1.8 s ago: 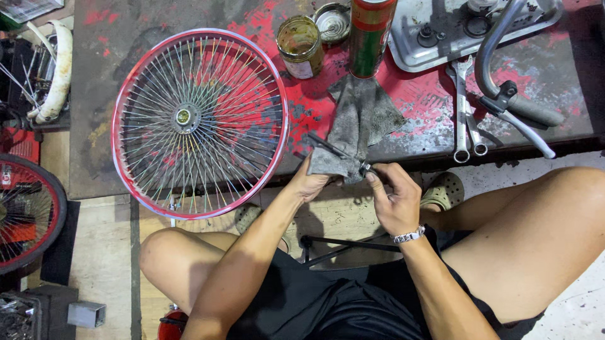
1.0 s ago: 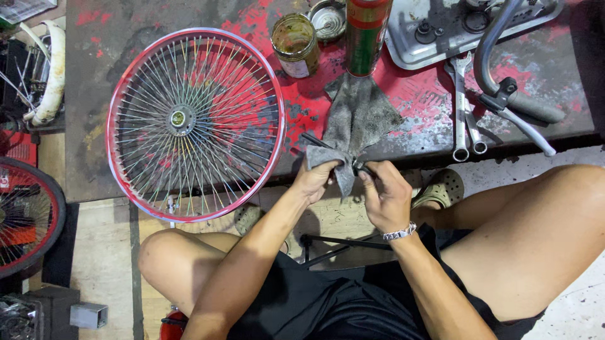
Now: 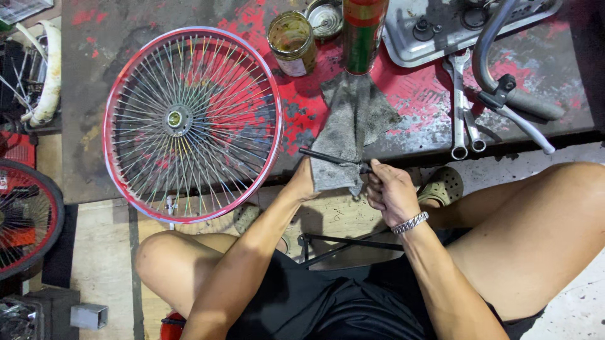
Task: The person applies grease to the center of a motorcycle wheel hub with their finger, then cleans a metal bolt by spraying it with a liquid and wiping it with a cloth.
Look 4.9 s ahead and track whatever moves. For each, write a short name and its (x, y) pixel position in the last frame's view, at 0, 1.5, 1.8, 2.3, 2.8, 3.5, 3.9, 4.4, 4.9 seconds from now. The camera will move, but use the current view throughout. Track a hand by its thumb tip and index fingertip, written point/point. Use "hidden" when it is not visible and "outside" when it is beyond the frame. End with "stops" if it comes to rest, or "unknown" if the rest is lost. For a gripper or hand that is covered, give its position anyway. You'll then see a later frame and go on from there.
dark metal axle bolt: (340, 161) (362, 141) (363, 135) (357, 171) (373, 154) (359, 152) (383, 133) (378, 154) (375, 155)
dirty gray cloth: (351, 129) (341, 125) (346, 126) (351, 125) (342, 136) (341, 124) (336, 122) (353, 122) (353, 125)
left hand: (344, 175)/(341, 153) (311, 141)/(314, 128) (320, 146)/(325, 134) (350, 163)/(353, 162) (341, 153)/(339, 137) (319, 125)/(316, 129) (305, 137)/(314, 133) (351, 162)/(353, 140) (349, 158)/(348, 151)
right hand: (376, 163)/(380, 182) (389, 162)/(384, 165) (388, 162)/(380, 164) (349, 175)/(346, 184) (371, 162)/(376, 150) (367, 157)/(379, 153) (385, 141)/(396, 134) (371, 160)/(377, 152) (366, 159)/(370, 154)

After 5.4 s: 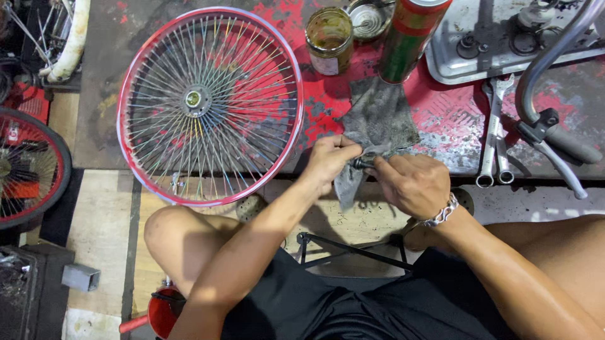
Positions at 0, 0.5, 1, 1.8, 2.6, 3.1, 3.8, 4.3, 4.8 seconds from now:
dark metal axle bolt: (371, 165) (393, 150) (412, 127) (413, 130) (398, 137) stops
red and green spray can: (410, 35) (410, 35) (410, 35) (339, 196) (341, 211) stops
left hand: (357, 149)/(357, 148) (333, 155)/(328, 137) (417, 66)/(360, 17) (362, 193)/(347, 142) (367, 212)/(359, 167) stops
right hand: (378, 173)/(378, 162) (393, 156)/(397, 149) (414, 135)/(413, 140) (411, 133)/(413, 133) (397, 141)/(404, 138) (396, 141)/(406, 136) stops

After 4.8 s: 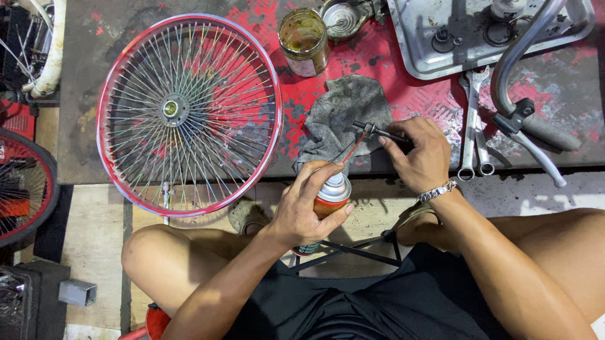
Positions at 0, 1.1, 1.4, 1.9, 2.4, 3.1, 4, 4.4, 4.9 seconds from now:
dark metal axle bolt: (383, 133) (401, 127) (402, 125) (372, 147) (366, 171) (356, 177) (360, 167) stops
dirty gray cloth: (343, 121) (343, 121) (343, 121) (344, 137) (352, 152) (337, 185) (325, 183) (326, 187) (335, 186)
red and green spray can: (323, 210) outside (386, 32) stops
left hand: (352, 210)/(338, 165) outside (344, 67)/(318, 52) (318, 147)/(315, 141) (344, 181)/(343, 163) (346, 165)/(342, 167) (342, 173)/(340, 155) (336, 160)/(338, 162) (345, 169)/(343, 161)
right hand: (382, 139)/(392, 129) (396, 132)/(408, 129) (397, 128)/(410, 126) (368, 151)/(376, 137) (363, 177)/(363, 171) (361, 182)/(361, 172) (360, 172)/(365, 161) stops

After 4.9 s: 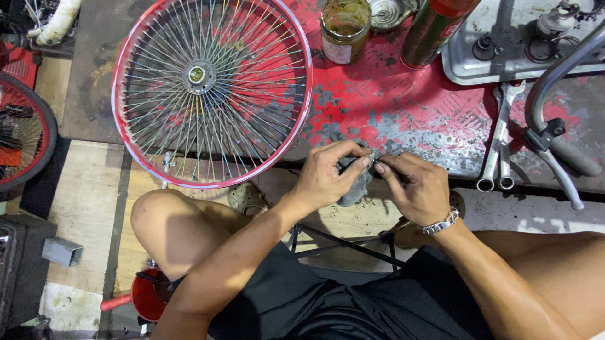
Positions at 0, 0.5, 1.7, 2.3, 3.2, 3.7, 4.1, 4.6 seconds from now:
dark metal axle bolt: (380, 164) (371, 167) (376, 173) (370, 174) (381, 167) (373, 175) stops
dirty gray cloth: (355, 177) (342, 174) (351, 175) (347, 179) (358, 171) (351, 185) (361, 177) (354, 182)
left hand: (366, 161)/(364, 153) (349, 139)/(344, 140) (365, 170)/(360, 162) (360, 164)/(353, 157) (368, 169)/(366, 150) (365, 163)/(354, 160) (368, 181)/(366, 166) (363, 177)/(353, 171)
right hand: (377, 167)/(381, 160) (374, 174)/(380, 162) (373, 178)/(381, 179) (370, 180)/(381, 178) (378, 172)/(385, 164) (375, 181)/(378, 169) (380, 178)/(385, 169) (379, 184)/(383, 175)

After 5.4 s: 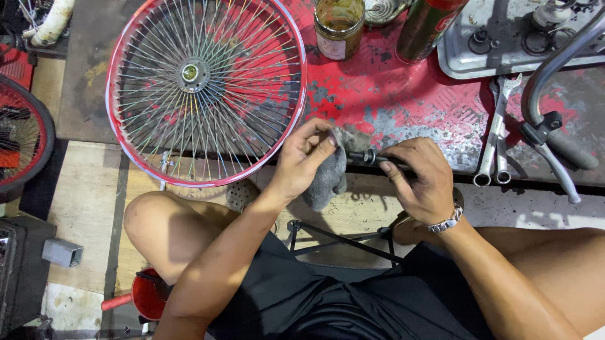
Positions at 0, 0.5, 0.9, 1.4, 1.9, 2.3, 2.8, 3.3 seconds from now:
dark metal axle bolt: (380, 160) (372, 163) (370, 167) (360, 164) (399, 123) (399, 126) (399, 128) (396, 140)
dirty gray cloth: (332, 166) (353, 171) (348, 187) (338, 178) (337, 69) outside stops
red spoked wheel rim without tire: (205, 85) (205, 85) (205, 85) (205, 85) (205, 85) (205, 85) (205, 85) (206, 107)
left hand: (335, 142)/(335, 134) (360, 167)/(361, 149) (360, 165)/(351, 165) (350, 155)/(339, 158) (324, 47)/(312, 30) outside (253, 166)/(255, 158) (239, 162)/(229, 145)
right hand: (382, 164)/(387, 153) (371, 170)/(374, 158) (381, 183)/(372, 168) (372, 178)/(366, 165) (401, 134)/(398, 136) (397, 129)/(393, 138) (395, 138)/(397, 135) (409, 132)/(407, 129)

